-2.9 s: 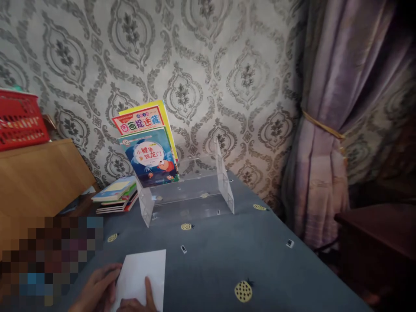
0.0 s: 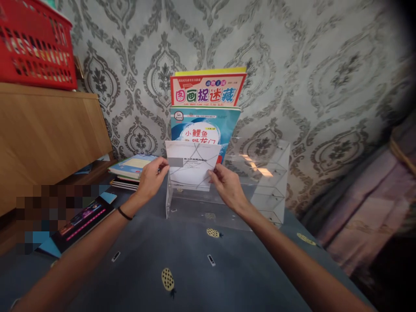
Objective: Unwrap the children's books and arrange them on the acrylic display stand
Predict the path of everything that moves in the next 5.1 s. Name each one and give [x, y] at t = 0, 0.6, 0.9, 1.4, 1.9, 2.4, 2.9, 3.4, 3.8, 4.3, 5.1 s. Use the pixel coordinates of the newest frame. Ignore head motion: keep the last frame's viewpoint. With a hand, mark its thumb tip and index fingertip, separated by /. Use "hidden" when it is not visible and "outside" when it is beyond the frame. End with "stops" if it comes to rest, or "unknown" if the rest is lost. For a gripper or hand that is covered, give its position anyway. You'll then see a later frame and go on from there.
black and magenta book with purple starburst cover: [75, 221] [75, 221] [75, 221] [75, 221] [75, 221] [75, 221] [66, 218] [68, 225] [109, 299] [140, 291] [143, 276]
left hand: [168, 167]/[168, 168] [167, 169]/[167, 172] [166, 170]/[166, 171] [165, 171]/[165, 172] [164, 175]/[164, 175] [165, 185]/[166, 185] [117, 219]/[116, 205] [81, 245]/[86, 220] outside/[165, 311] [126, 264]/[130, 247] [125, 251]/[134, 243]

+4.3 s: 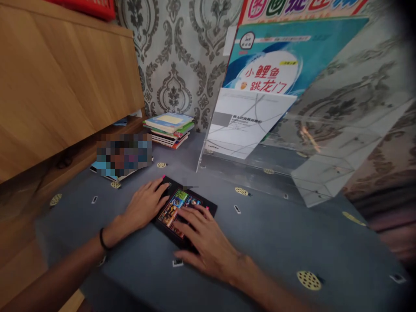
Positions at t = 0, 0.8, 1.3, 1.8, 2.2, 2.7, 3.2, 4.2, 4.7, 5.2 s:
black and magenta book with purple starburst cover: [182, 211] [181, 199] [184, 200] [180, 196] [167, 196] [168, 197] [171, 196] [170, 195] stops
left hand: [166, 195]/[168, 185] [164, 187]/[170, 184] [163, 189]/[175, 181] [162, 173]/[171, 176] [161, 174]/[169, 177] [154, 197]/[167, 183] [131, 205]/[148, 205] [137, 208]/[151, 198] [140, 203]/[154, 196] [143, 198]/[157, 192]
right hand: [174, 248]/[173, 224] [165, 202]/[169, 183] [168, 204]/[173, 184] [168, 210]/[160, 201] [145, 229]/[136, 222] [145, 231]/[137, 226] [146, 226]/[141, 224] [146, 225]/[141, 223] [144, 225]/[140, 219] [145, 230]/[140, 219]

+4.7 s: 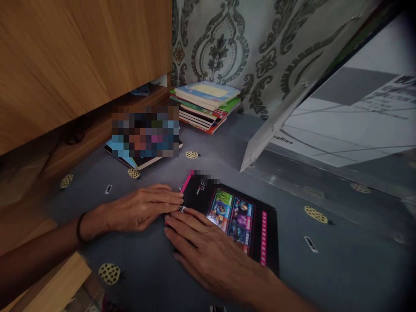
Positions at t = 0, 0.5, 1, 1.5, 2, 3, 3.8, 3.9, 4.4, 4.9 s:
left hand: [163, 210]/[187, 208] [168, 203]/[190, 201] [172, 194]/[194, 195] [182, 184]/[196, 183] [184, 181]/[201, 181] [187, 195]/[213, 184] [202, 202]/[226, 192] [204, 203]/[227, 193] [218, 208]/[239, 200] [238, 216]/[255, 210]
right hand: [170, 248]/[163, 232] [170, 252]/[163, 232] [171, 256]/[163, 226] [170, 256]/[163, 224] [171, 258]/[164, 225] [201, 210]/[207, 185] [216, 217]/[222, 189] [217, 217]/[223, 190] [238, 230]/[240, 199] [273, 239]/[261, 211]

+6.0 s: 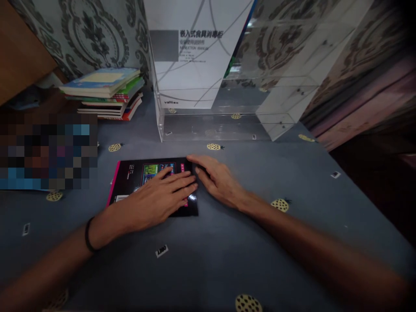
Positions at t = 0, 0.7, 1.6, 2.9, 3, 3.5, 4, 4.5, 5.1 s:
black and magenta book with purple starburst cover: [153, 186] [154, 189] [151, 175] [157, 207] stops
left hand: [186, 202]/[197, 191] [158, 217]/[166, 193] unknown
right hand: [197, 168]/[183, 159] [187, 179]/[177, 168] [195, 179]/[181, 164] [111, 212]/[113, 175] [108, 210]/[114, 173] [115, 204]/[120, 171] [138, 193]/[139, 165] [171, 154]/[160, 143] [173, 153]/[162, 146]

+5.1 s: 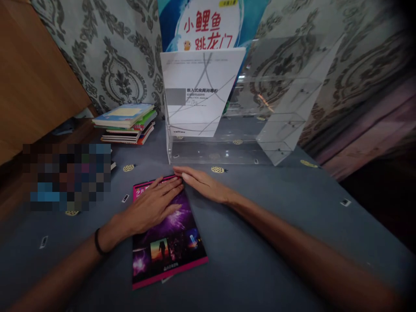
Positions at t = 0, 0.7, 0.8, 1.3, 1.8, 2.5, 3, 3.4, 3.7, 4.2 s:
black and magenta book with purple starburst cover: [166, 227] [166, 227] [165, 227] [164, 225] [166, 224] [160, 222] stops
left hand: [181, 208]/[184, 189] [187, 228]/[193, 210] [187, 232]/[196, 215] [193, 254]/[203, 240] [193, 276]/[209, 265] [159, 245]/[178, 235] outside/[186, 272] [172, 308]/[182, 271] outside/[174, 275] outside/[151, 283]
right hand: [181, 176]/[170, 169] [180, 180]/[169, 175] [179, 180]/[169, 175] [179, 181]/[168, 178] [179, 181]/[168, 179] [189, 295]/[178, 242] outside/[182, 261] outside/[177, 266] outside/[169, 270] outside/[153, 288]

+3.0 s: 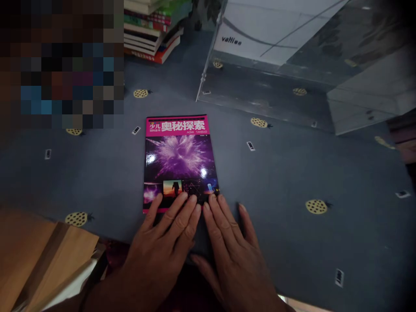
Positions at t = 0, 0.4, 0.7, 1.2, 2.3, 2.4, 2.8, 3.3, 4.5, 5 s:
black and magenta book with purple starburst cover: [180, 163] [179, 163] [177, 163] [177, 162] [176, 164] [175, 164] [183, 155] hidden hidden hidden
left hand: [189, 241]/[200, 213] [184, 236]/[198, 211] [176, 237]/[189, 213] [159, 243]/[164, 213] [135, 150]/[142, 136] [144, 147]/[155, 139] [136, 130]/[157, 122] unknown
right hand: [194, 246]/[203, 204] [192, 247]/[195, 207] [183, 249]/[185, 208] [172, 252]/[165, 217] [193, 187]/[198, 154] [196, 186]/[201, 154] [234, 154]/[210, 135] unknown

